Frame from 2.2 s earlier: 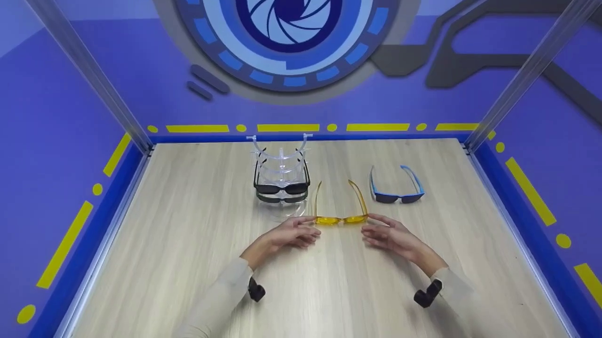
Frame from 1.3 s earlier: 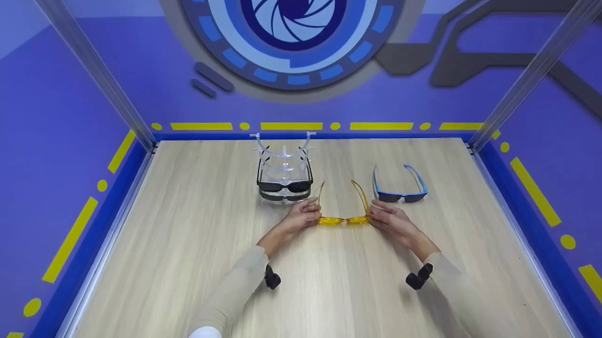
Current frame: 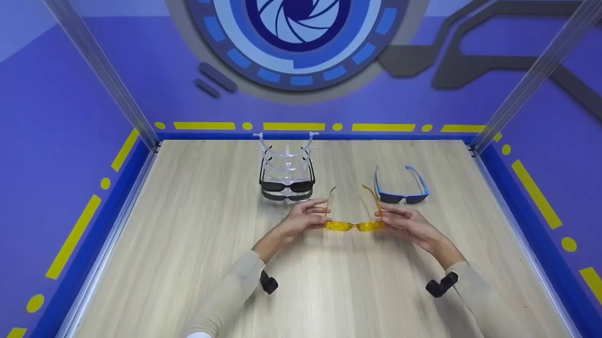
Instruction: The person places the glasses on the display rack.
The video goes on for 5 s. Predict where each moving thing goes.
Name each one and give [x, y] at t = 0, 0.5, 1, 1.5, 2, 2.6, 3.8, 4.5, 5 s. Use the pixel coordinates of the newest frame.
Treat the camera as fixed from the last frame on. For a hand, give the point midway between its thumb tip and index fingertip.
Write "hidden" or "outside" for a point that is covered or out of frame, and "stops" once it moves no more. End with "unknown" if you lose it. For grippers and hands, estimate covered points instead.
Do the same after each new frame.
yellow glasses: [355, 225] [356, 223] [349, 224] [342, 224] [336, 222] [325, 221] [302, 205] [293, 188] [292, 179]
left hand: [330, 213] [329, 209] [321, 208] [313, 208] [304, 206] [293, 205] [271, 191] [267, 176] [265, 168]
right hand: [385, 216] [387, 214] [384, 213] [378, 212] [372, 209] [361, 206] [336, 192] [329, 178] [326, 171]

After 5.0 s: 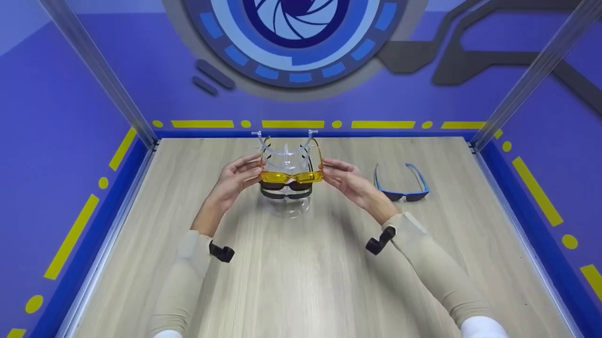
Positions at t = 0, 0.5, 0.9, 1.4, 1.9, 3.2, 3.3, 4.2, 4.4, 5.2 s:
left hand: [264, 166] [260, 161] [260, 162] [260, 163] [254, 165] [275, 216] [279, 217] [323, 224] [329, 224] [350, 210]
right hand: [326, 170] [321, 165] [319, 167] [320, 167] [327, 170] [369, 195] [373, 197] [412, 207] [421, 209] [440, 210]

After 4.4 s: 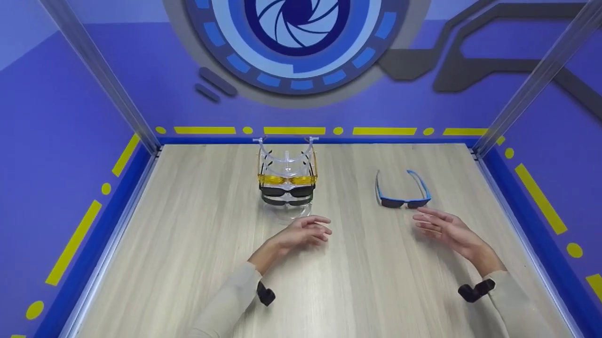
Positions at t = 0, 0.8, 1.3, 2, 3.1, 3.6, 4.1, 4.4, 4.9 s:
blue-framed sunglasses: [405, 202] [405, 202] [405, 202] [405, 202] [406, 206] [403, 215] [403, 225] [402, 229] [396, 234]
left hand: [330, 230] [351, 217] [365, 207] [374, 196] [380, 197] [378, 199] [377, 205] [374, 208] [367, 211]
right hand: [422, 217] [442, 217] [446, 208] [443, 197] [433, 199] [429, 208] [430, 214] stops

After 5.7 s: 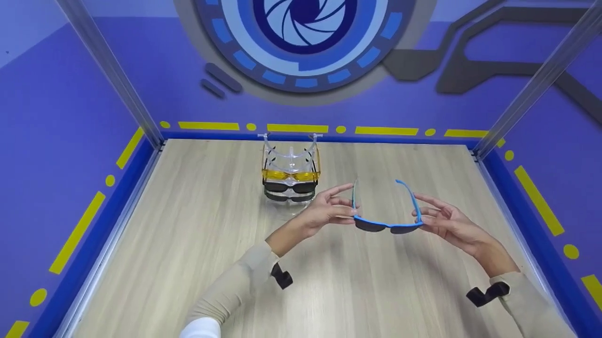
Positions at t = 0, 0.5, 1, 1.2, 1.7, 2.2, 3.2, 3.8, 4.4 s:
blue-framed sunglasses: [388, 226] [375, 219] [356, 212] [349, 208] [329, 199] [307, 187] [291, 166] stops
left hand: [357, 202] [341, 192] [323, 184] [316, 181] [296, 174] [276, 166] [261, 150] stops
right hand: [422, 211] [410, 204] [394, 197] [388, 195] [368, 187] [346, 174] [326, 155] stops

